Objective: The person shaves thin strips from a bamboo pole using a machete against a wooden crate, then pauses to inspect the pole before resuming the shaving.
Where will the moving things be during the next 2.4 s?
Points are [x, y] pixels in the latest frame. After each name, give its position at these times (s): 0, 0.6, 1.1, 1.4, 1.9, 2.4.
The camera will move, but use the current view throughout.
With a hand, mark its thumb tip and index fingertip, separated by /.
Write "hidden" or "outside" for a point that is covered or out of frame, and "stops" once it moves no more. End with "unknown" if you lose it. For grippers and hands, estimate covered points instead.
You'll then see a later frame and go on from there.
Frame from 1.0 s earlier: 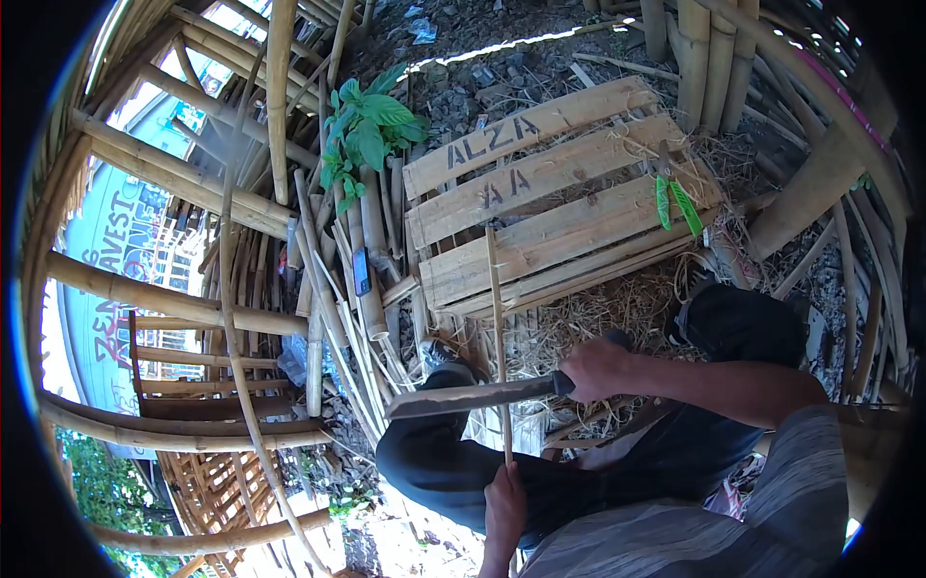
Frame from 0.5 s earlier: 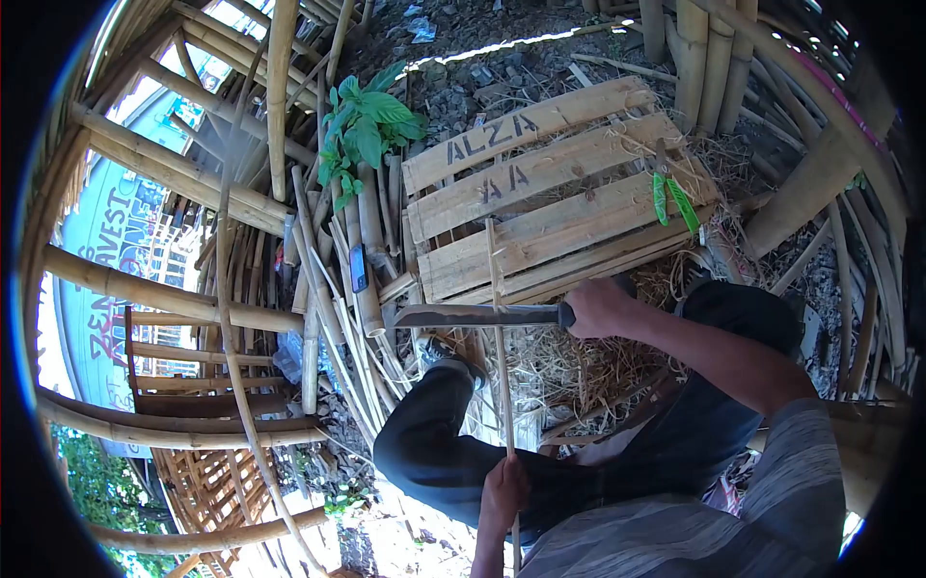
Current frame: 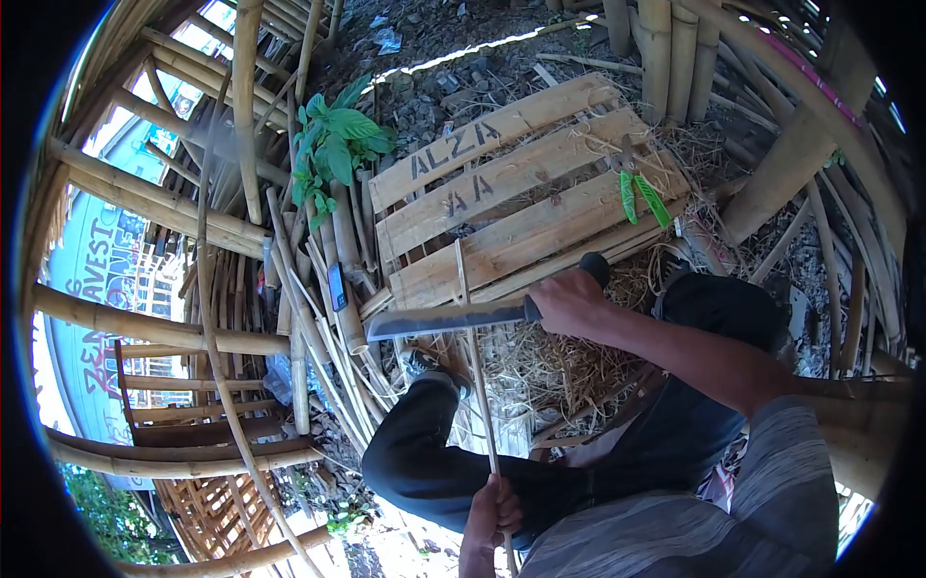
machete with black handle: [488, 314] [482, 388] [490, 363] [494, 306] [497, 301] [499, 293]
right hand: [550, 314]/[552, 305] [553, 376]/[551, 362] [557, 351]/[558, 339] [549, 326]/[552, 315] [543, 327]/[549, 309] [543, 319]/[550, 306]

